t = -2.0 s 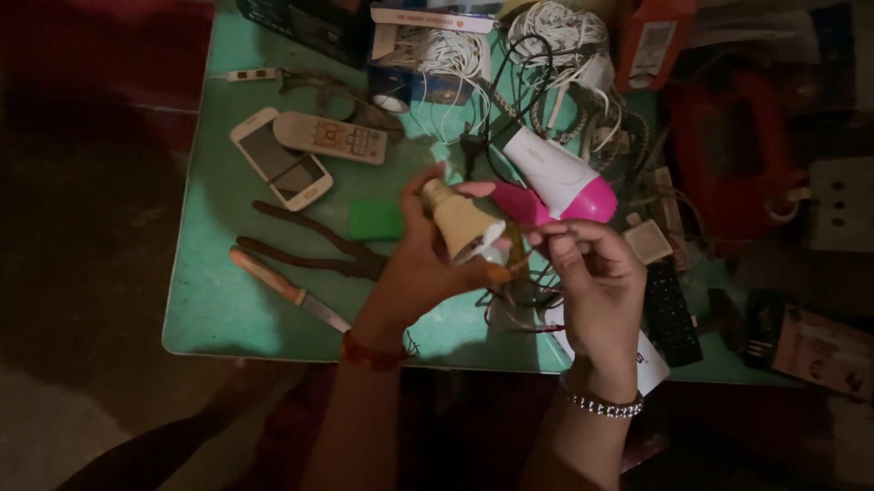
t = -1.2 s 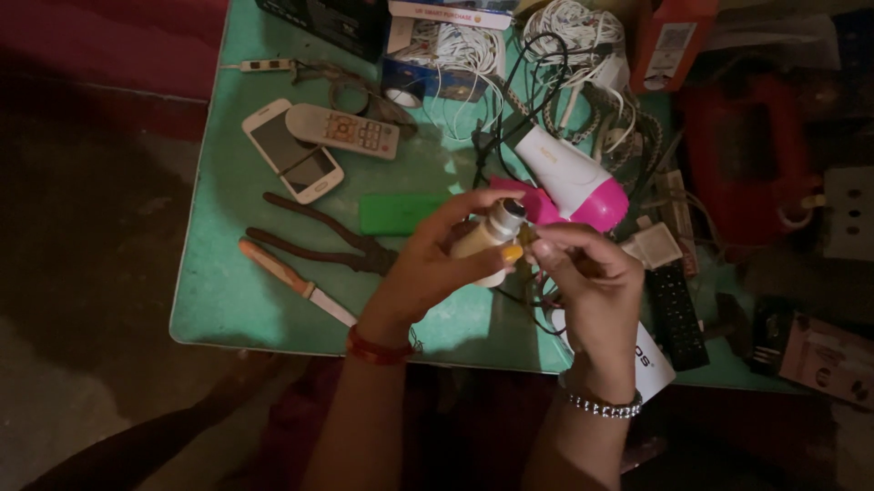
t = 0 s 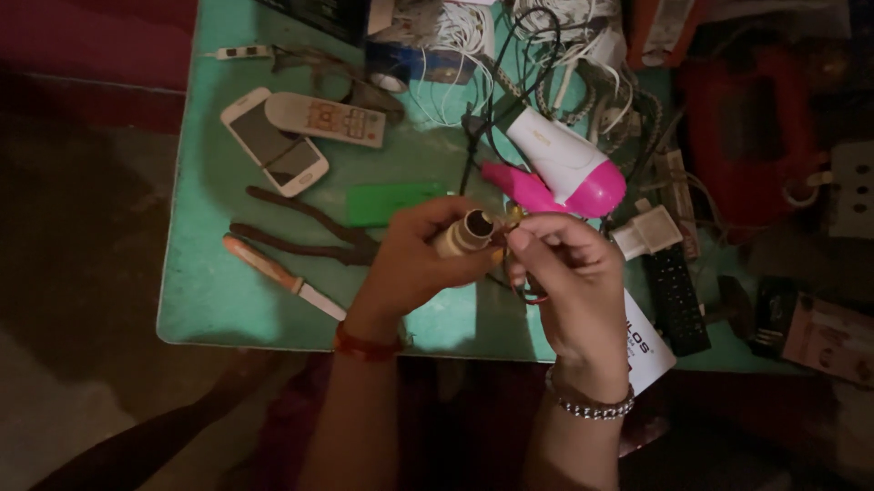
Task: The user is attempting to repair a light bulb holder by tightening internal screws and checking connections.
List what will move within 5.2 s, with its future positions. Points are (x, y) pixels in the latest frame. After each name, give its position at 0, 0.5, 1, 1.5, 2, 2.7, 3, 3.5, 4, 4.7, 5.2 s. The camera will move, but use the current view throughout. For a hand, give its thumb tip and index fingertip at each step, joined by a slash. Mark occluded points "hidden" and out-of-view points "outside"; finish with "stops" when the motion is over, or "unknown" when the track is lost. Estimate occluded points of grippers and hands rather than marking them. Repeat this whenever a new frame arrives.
white LED bulb body with metal cap: (466, 236) (370, 198) (364, 197) (420, 213) (461, 220) (473, 232) (468, 224) (427, 196) (378, 178) (385, 134) (360, 124)
twisted red and black wire: (520, 286) (453, 220) (464, 224) (477, 234) (479, 285) (473, 315) (495, 282) (473, 250) (404, 157) (432, 152) (423, 127)
left hand: (491, 257)/(494, 224) (410, 203)/(399, 180) (393, 196)/(379, 176) (449, 219)/(442, 197) (484, 240)/(480, 204) (500, 256)/(501, 222) (498, 243)/(494, 210) (455, 205)/(453, 181) (403, 172)/(398, 156) (405, 125)/(407, 126) (379, 112)/(366, 100)
right hand: (519, 239)/(516, 230) (629, 231)/(631, 205) (523, 226)/(532, 233) (545, 245)/(554, 233) (523, 254)/(542, 225) (516, 265)/(522, 253) (528, 243)/(542, 228) (512, 219)/(525, 189) (425, 160)/(422, 148) (434, 132)/(428, 124) (416, 85)/(408, 76)

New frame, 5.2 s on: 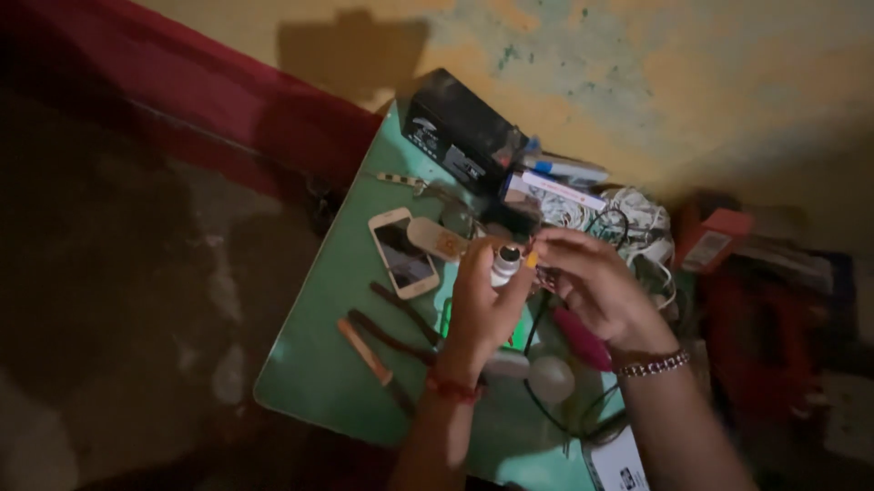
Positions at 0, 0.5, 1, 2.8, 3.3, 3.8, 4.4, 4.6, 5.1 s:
white LED bulb body with metal cap: (507, 266) (535, 219) (528, 199) hidden hidden (590, 363) (542, 339) (566, 358) (532, 326)
twisted red and black wire: (546, 280) (552, 185) (561, 212) (535, 244) (543, 215) (533, 261) hidden hidden hidden
left hand: (526, 264)/(515, 251) (542, 202)/(542, 197) (534, 178)/(534, 179) unknown
right hand: (545, 250)/(537, 241) (553, 147)/(550, 155) (530, 136)/(530, 133) (532, 141)/(528, 139) (524, 132)/(521, 127) (547, 141)/(550, 130) (591, 325)/(605, 280) (599, 332)/(595, 305) (507, 179)/(556, 106)

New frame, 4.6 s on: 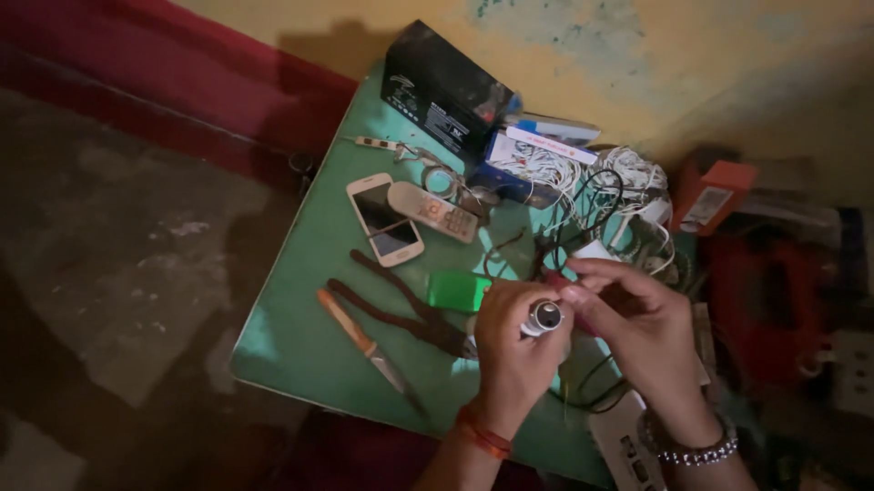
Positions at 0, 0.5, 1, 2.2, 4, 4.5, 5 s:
white LED bulb body with metal cap: (541, 322) (506, 290) (522, 289) (521, 322) hidden hidden hidden
black rectangular battery: (445, 93) (445, 93) (430, 108) (518, 208) (534, 397) (525, 391) (576, 351)
left hand: (561, 300)/(544, 288) (533, 278)/(523, 270) (543, 282)/(532, 287) (550, 328)/(547, 317) unknown
right hand: (575, 293)/(572, 265) (476, 136)/(526, 51) (454, 156)/(477, 106) (652, 308)/(646, 284) (550, 450)/(556, 363) (536, 450)/(550, 364) (589, 402)/(593, 326)

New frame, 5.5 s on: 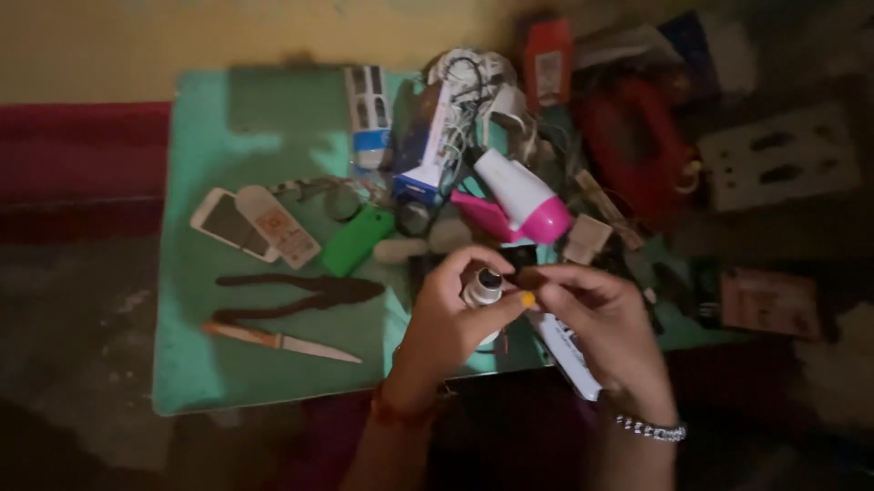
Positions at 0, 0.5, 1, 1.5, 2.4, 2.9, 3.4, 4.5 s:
white LED bulb body with metal cap: (482, 296) (507, 313) (489, 262) (487, 254) (485, 256) (485, 256) (485, 256) (493, 266)
twisted red and black wire: (505, 338) (555, 307) (502, 321) (491, 337) (488, 350) stops
left hand: (524, 306)/(512, 277) (539, 300)/(531, 277) (503, 263)/(498, 246) (507, 255)/(494, 235) (503, 256)/(491, 240) (502, 258)/(490, 240) (504, 256)/(492, 245) (511, 269)/(509, 249)
right hand: (548, 290)/(538, 277) (573, 287)/(567, 285) (538, 261)/(540, 254) (530, 259)/(532, 252) (522, 258)/(516, 264) (519, 257)/(517, 260) (518, 262)/(518, 262) (534, 272)/(529, 260)

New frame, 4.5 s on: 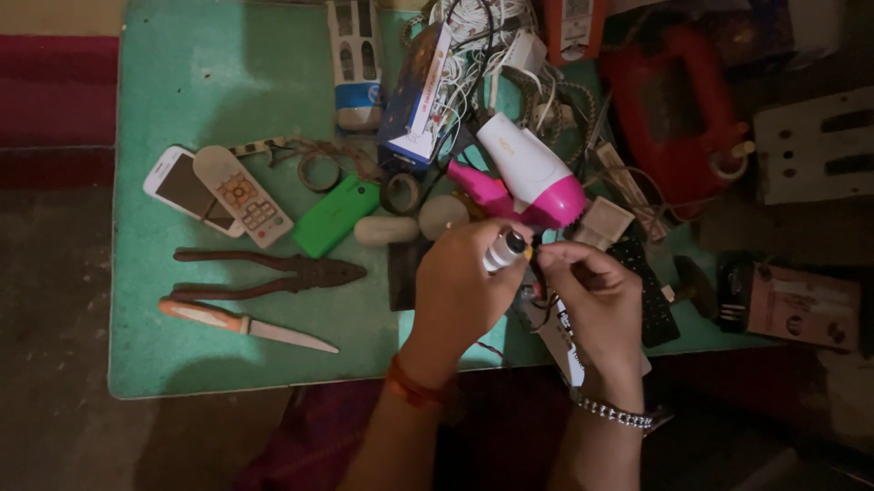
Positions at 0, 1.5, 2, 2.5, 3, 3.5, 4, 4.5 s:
white LED bulb body with metal cap: (503, 252) (485, 290) (478, 285) (475, 284) (474, 278) (475, 276) (448, 247) (444, 246)
twisted red and black wire: (490, 348) (463, 356) (491, 339) (491, 339) (488, 337) (485, 338) (480, 325) (479, 329)
left hand: (524, 258)/(523, 234) (523, 285)/(521, 289) (517, 290)/(511, 292) (509, 290)/(506, 291) (508, 287)/(502, 293) (507, 285)/(501, 285) (483, 249)/(479, 244) (480, 247)/(481, 240)
right hand: (549, 259)/(545, 246) (540, 297)/(549, 282) (535, 300)/(533, 287) (525, 300)/(529, 288) (524, 295)/(528, 282) (532, 285)/(526, 280) (548, 241)/(551, 238) (546, 241)/(551, 236)

